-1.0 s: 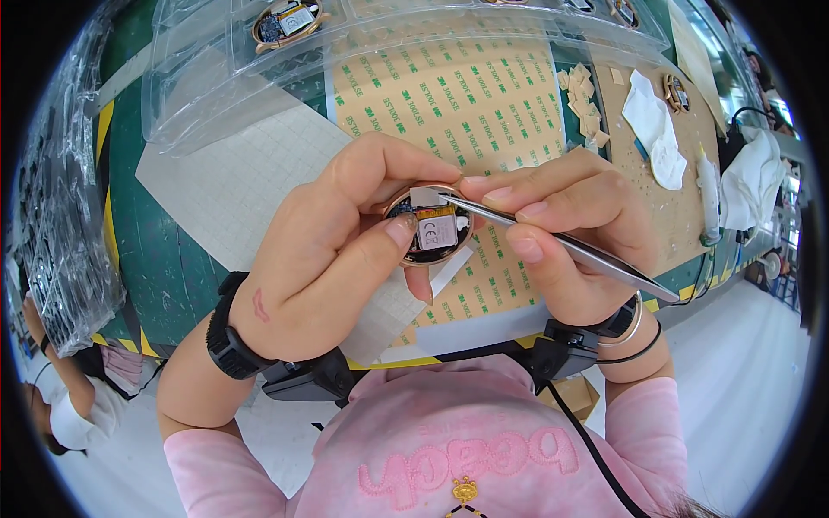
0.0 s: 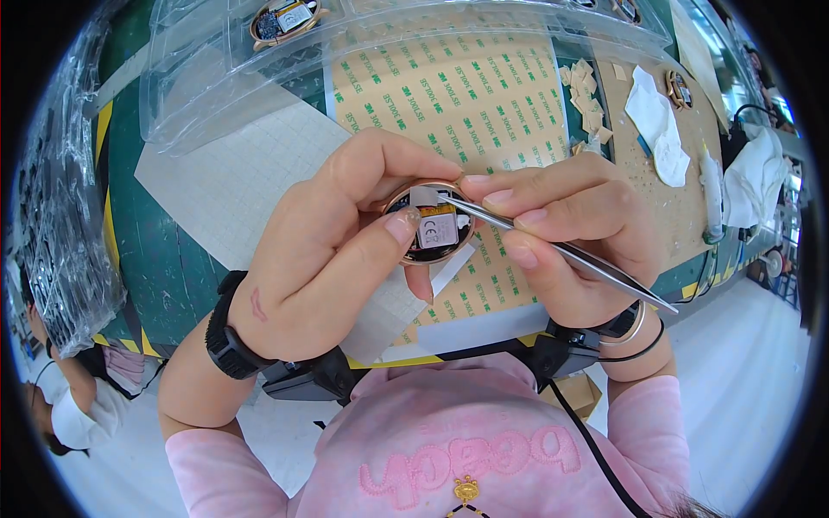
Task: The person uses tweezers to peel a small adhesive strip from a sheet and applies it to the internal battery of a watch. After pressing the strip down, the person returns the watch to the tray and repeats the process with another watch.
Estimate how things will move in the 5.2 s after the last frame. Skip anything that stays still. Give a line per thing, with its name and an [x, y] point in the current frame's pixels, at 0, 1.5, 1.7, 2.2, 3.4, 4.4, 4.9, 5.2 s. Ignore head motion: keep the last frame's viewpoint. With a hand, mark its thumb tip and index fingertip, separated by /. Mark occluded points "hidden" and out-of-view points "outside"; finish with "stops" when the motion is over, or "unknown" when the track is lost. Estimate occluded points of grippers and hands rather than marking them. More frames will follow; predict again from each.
metal tweezers: hidden hidden hidden [553, 250] [540, 264] [543, 264] [538, 260] [550, 251]
left hand: [402, 215]/[442, 171] [410, 215]/[443, 169] [406, 214]/[439, 169] [408, 211]/[440, 173] [397, 195]/[436, 173] [409, 190]/[443, 171] [407, 202]/[443, 181] [412, 208]/[447, 176]

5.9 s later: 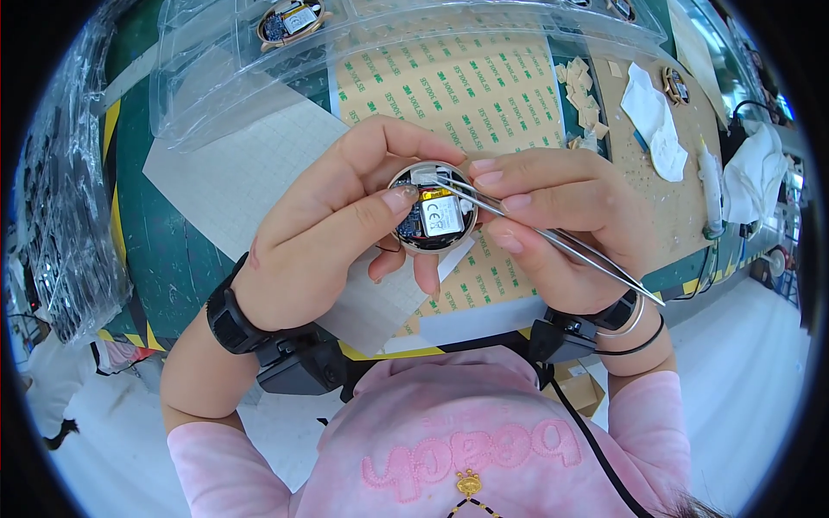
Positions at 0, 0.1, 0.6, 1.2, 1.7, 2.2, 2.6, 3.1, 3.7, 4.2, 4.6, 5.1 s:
metal tweezers: [545, 233] [542, 237] [535, 229] [539, 229] [563, 221] [575, 209] [576, 206] [573, 174] [577, 178] [567, 181] [609, 203] [587, 231]
open rose-gold watch case: [431, 206] [433, 209] [433, 211] [434, 211] [437, 213] [433, 202] [423, 205] [364, 133] outside stops
open rose-gold watch case: hidden hidden hidden hidden hidden hidden outside outside outside outside outside [403, 138]
left hand: [408, 194]/[447, 154] [410, 194]/[448, 155] [407, 194]/[445, 156] [406, 198]/[443, 160] [411, 199]/[448, 160] [415, 193]/[448, 157] [412, 197]/[447, 162] [406, 175]/[392, 78] outside outside outside [398, 121]/[394, 101]
right hand: [497, 226]/[519, 208] [492, 225]/[510, 206] [483, 222]/[501, 207] [485, 220]/[502, 206] [519, 216]/[542, 193] [515, 202]/[538, 179] [515, 184]/[534, 170] [514, 149]/[524, 137] [519, 145]/[538, 134] [508, 147]/[532, 134] [541, 164]/[569, 148] [520, 205]/[562, 195]

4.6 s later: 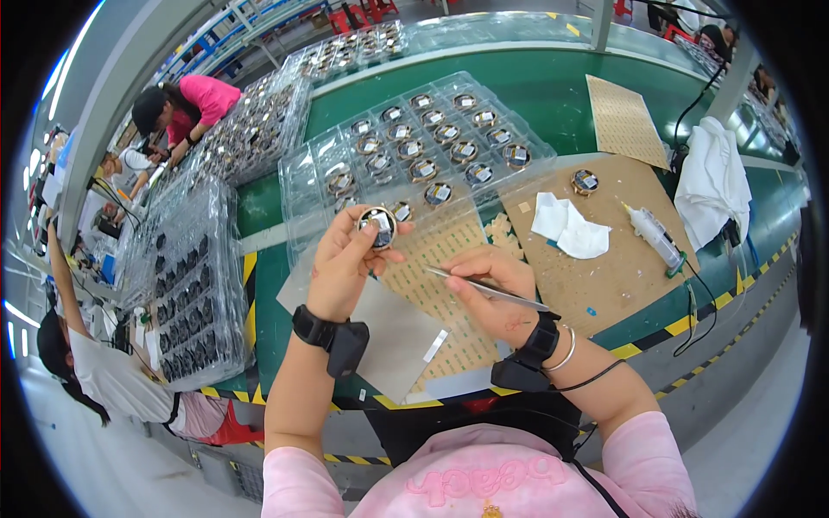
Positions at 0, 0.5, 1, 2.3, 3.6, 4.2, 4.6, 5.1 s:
metal tweezers: [494, 291] [474, 307] [468, 311] [462, 327] [462, 311] [486, 288] [466, 290] [450, 286]
open rose-gold watch case: [376, 228] [395, 288] [395, 289] [409, 293] [405, 301] [412, 296] [409, 292] [410, 301]
left hand: [375, 219]/[378, 217] [397, 282]/[397, 273] [397, 284]/[401, 276] [410, 297]/[408, 274] [417, 300]/[415, 277] [429, 313]/[425, 269] [418, 309]/[416, 271] [421, 312]/[423, 284]
right hand: [449, 286]/[456, 274] [444, 305]/[450, 294] [442, 311]/[447, 299] [441, 311]/[437, 302] [444, 312]/[449, 299] [486, 262]/[471, 277] [445, 302]/[457, 256] [452, 284]/[454, 280]

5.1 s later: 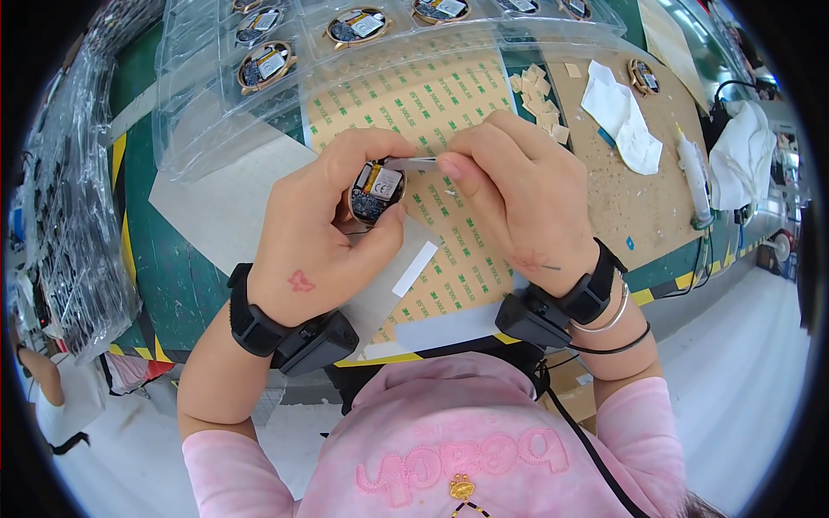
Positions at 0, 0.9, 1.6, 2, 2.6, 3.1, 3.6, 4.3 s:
metal tweezers: [453, 164] [447, 180] [446, 186] [494, 180] [475, 232] [482, 253] [481, 274] [496, 262]
open rose-gold watch case: [377, 190] [374, 212] [374, 212] [374, 200] [386, 211] [388, 220] stops
left hand: [391, 208]/[402, 155] [381, 225]/[402, 177] [387, 231]/[405, 179] [399, 225]/[410, 162] [407, 228]/[411, 159] [414, 232]/[417, 170] [412, 237]/[419, 178] [425, 237]/[413, 169]
right hand: [458, 162]/[463, 155] [450, 181]/[465, 170] [450, 185]/[462, 176] [450, 189]/[458, 174] [419, 225]/[415, 192] [420, 235]/[419, 211] [420, 242]/[415, 219] [424, 233]/[421, 208]

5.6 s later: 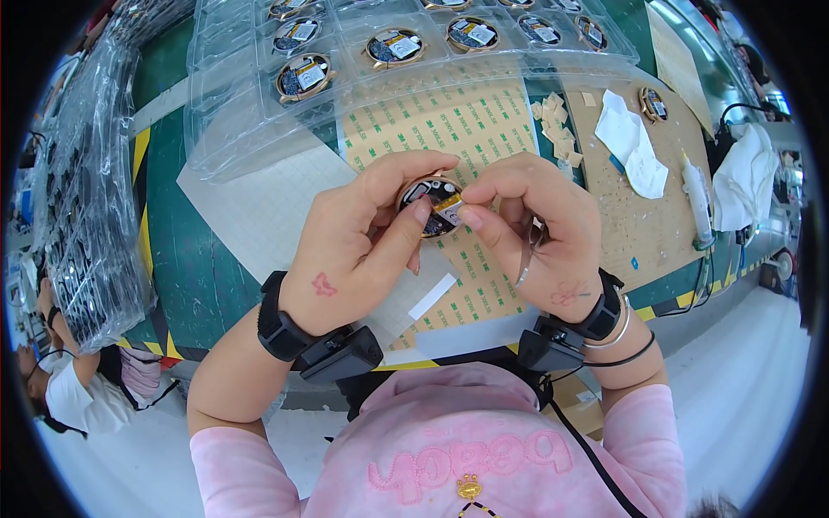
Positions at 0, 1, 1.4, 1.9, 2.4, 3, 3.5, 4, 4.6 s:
metal tweezers: [534, 237] [515, 232] [514, 236] [527, 218] [529, 200] [542, 209] [531, 212] [594, 181] [578, 156]
open rose-gold watch case: [431, 206] [434, 204] [431, 197] [442, 206] [442, 215] [439, 218] [442, 219] [410, 208] [409, 208]
left hand: [420, 212]/[446, 166] [417, 220]/[443, 160] [417, 210]/[439, 147] [419, 222]/[449, 161] [446, 241]/[463, 165] [446, 264]/[467, 169] [448, 256]/[473, 178] [432, 226]/[444, 168] [411, 193]/[433, 164]
right hand: [472, 214]/[476, 197] [466, 209]/[460, 188] [488, 205]/[456, 182] [482, 207]/[472, 179] [468, 212]/[460, 190] [470, 229]/[461, 203] [465, 227]/[460, 204] [609, 116]/[538, 137] [591, 134]/[559, 131]

